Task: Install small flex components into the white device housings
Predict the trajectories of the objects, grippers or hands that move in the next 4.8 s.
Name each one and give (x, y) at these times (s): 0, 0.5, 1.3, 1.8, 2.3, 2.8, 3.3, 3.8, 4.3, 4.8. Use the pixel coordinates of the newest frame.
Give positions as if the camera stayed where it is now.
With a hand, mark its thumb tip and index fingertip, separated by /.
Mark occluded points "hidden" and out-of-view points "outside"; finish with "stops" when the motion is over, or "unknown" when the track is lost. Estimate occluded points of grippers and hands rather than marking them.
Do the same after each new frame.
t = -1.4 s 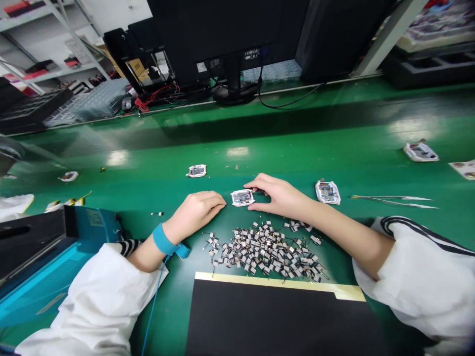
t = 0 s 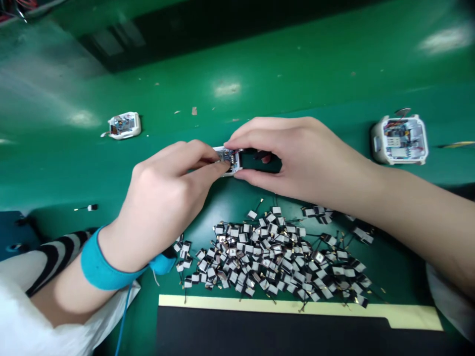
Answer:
small black pressing tool: hidden hidden hidden hidden (260, 136) (231, 152) (230, 156) (227, 156) (234, 147) (272, 108)
left hand: (222, 169)/(228, 169) (228, 166)/(226, 168) (228, 166)/(225, 168) (227, 167)/(223, 171) (218, 171)/(222, 171) (218, 173)/(216, 176) (219, 171)/(216, 176) (217, 171)/(219, 175) (216, 172)/(220, 173) (217, 171)/(226, 169)
right hand: (236, 174)/(230, 161) (233, 175)/(230, 160) (233, 176)/(228, 158) (266, 117)/(250, 135) (249, 148)/(253, 142) (227, 163)/(230, 162) (222, 167)/(230, 169) (221, 162)/(238, 173) (217, 162)/(248, 163) (247, 113)/(284, 123)

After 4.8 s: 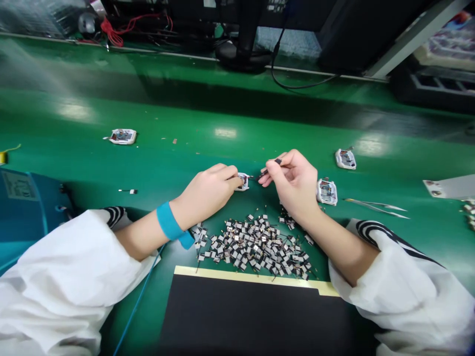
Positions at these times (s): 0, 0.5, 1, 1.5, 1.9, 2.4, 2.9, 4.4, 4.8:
white device housing: (243, 182) (251, 190) (238, 206) (243, 193) (244, 193) (250, 191) (246, 189) (200, 128) (200, 128)
white device housing: (345, 158) (345, 158) (345, 158) (345, 158) (345, 158) (345, 158) (345, 158) (301, 148) (271, 154)
small black pressing tool: (276, 162) (271, 176) hidden hidden hidden hidden hidden hidden hidden
left hand: (237, 185)/(240, 186) (236, 192)/(254, 167) (234, 213)/(257, 174) (240, 203)/(253, 168) (238, 205)/(252, 166) (239, 201)/(248, 168) (242, 201)/(243, 173) (252, 200)/(270, 210) (230, 197)/(249, 200)
right hand: (267, 162)/(279, 169) (257, 179)/(259, 182) (244, 204)/(244, 201) (253, 189)/(254, 189) (246, 188)/(252, 190) (250, 183)/(246, 183) (248, 182)/(247, 185) (306, 154)/(299, 144) (275, 165)/(271, 151)

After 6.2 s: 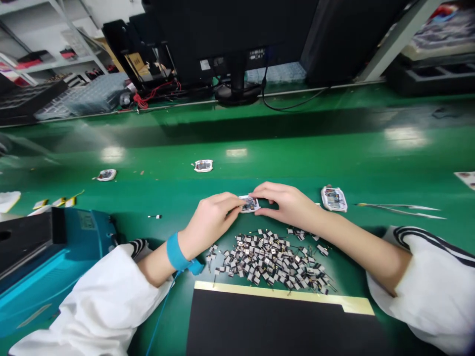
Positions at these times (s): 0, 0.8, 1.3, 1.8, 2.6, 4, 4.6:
white device housing: (249, 204) (254, 201) (256, 202) (258, 202) (255, 201) (251, 203) (257, 207)
small black pressing tool: hidden hidden hidden hidden (273, 188) (262, 198) hidden
left hand: (239, 207)/(245, 204) (248, 207)/(251, 206) (250, 207)/(253, 206) (249, 207)/(253, 206) (251, 209)/(252, 207) (247, 208)/(251, 209) (247, 217)/(260, 193)
right hand: (257, 212)/(250, 199) (255, 211)/(251, 198) (255, 211)/(253, 201) (256, 210)/(253, 200) (268, 188)/(257, 187) (254, 201)/(268, 204) (256, 202)/(260, 201)

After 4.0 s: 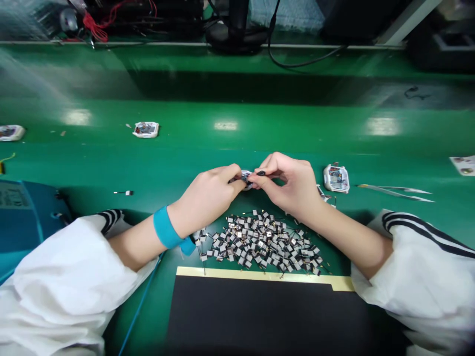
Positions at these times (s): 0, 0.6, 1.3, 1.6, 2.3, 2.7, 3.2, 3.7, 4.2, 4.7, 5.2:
white device housing: (246, 179) (255, 185) (246, 185) (247, 185) (247, 182) (243, 177) (247, 188) (212, 146) (181, 134) stops
white device housing: (336, 178) (336, 178) (336, 178) (336, 178) (336, 178) (336, 178) (336, 178) (336, 178) (299, 151) (257, 154) (245, 166)
left hand: (240, 186)/(243, 187) (240, 196)/(258, 168) (242, 194)/(247, 151) (243, 197)/(247, 149) (243, 193)/(246, 154) (247, 194)/(241, 152) (246, 200)/(245, 158) (219, 157)/(209, 128) (240, 196)/(259, 199) (275, 200)/(291, 200) (244, 188)/(248, 185)
right hand: (250, 177)/(267, 181) (250, 179)/(255, 178) (249, 177)/(247, 177) (246, 173)/(251, 178) (252, 168)/(247, 172) (247, 168)/(245, 173) (246, 178)/(250, 180) (321, 161)/(288, 153) (295, 161)/(289, 146) (256, 161)/(255, 145) (243, 178)/(245, 160)

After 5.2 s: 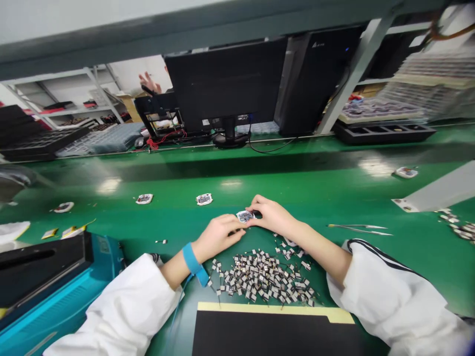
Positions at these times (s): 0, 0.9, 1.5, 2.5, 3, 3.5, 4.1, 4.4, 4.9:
white device housing: (245, 217) (242, 231) stops
small black pressing tool: hidden hidden hidden hidden hidden (253, 218) (250, 225) stops
left hand: (245, 231)/(248, 229) (239, 234)/(242, 234) (242, 237)/(245, 236) (242, 236)/(245, 234) (242, 236)/(245, 235) (244, 236)/(246, 236) (240, 237)/(243, 238) stops
right hand: (245, 225)/(245, 213) (245, 241)/(237, 222) (244, 240)/(240, 226) (245, 239)/(241, 227) (245, 238)/(241, 227) (250, 222)/(242, 218) (247, 229)/(248, 229) (248, 230)/(250, 232) (248, 228)/(256, 235)

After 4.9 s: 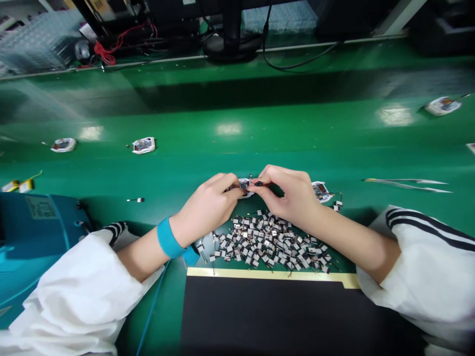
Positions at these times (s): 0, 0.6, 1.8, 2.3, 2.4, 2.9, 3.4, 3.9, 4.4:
white device housing: (246, 188) (231, 179) (241, 191) (243, 188) (241, 187) (237, 185) (241, 188) (239, 192) (163, 134)
white device housing: (320, 191) (320, 191) (320, 191) (320, 191) (320, 191) (320, 191) (320, 191) (320, 191) (310, 197)
small black pressing tool: (259, 184) (273, 163) hidden hidden hidden hidden hidden hidden hidden
left hand: (240, 195)/(243, 197) (233, 192)/(238, 177) (244, 203)/(242, 154) (243, 200)/(240, 157) (243, 200)/(240, 157) (245, 200)/(235, 168) (246, 204)/(236, 166) (245, 210)/(241, 174) (202, 154)/(206, 138)
right hand: (253, 185)/(265, 194) (263, 166)/(264, 173) (245, 183)/(248, 187) (251, 178)/(241, 181) (250, 178)/(244, 183) (242, 180)/(241, 183) (244, 181)/(242, 182) (240, 187)/(237, 189) (318, 201)/(300, 185)

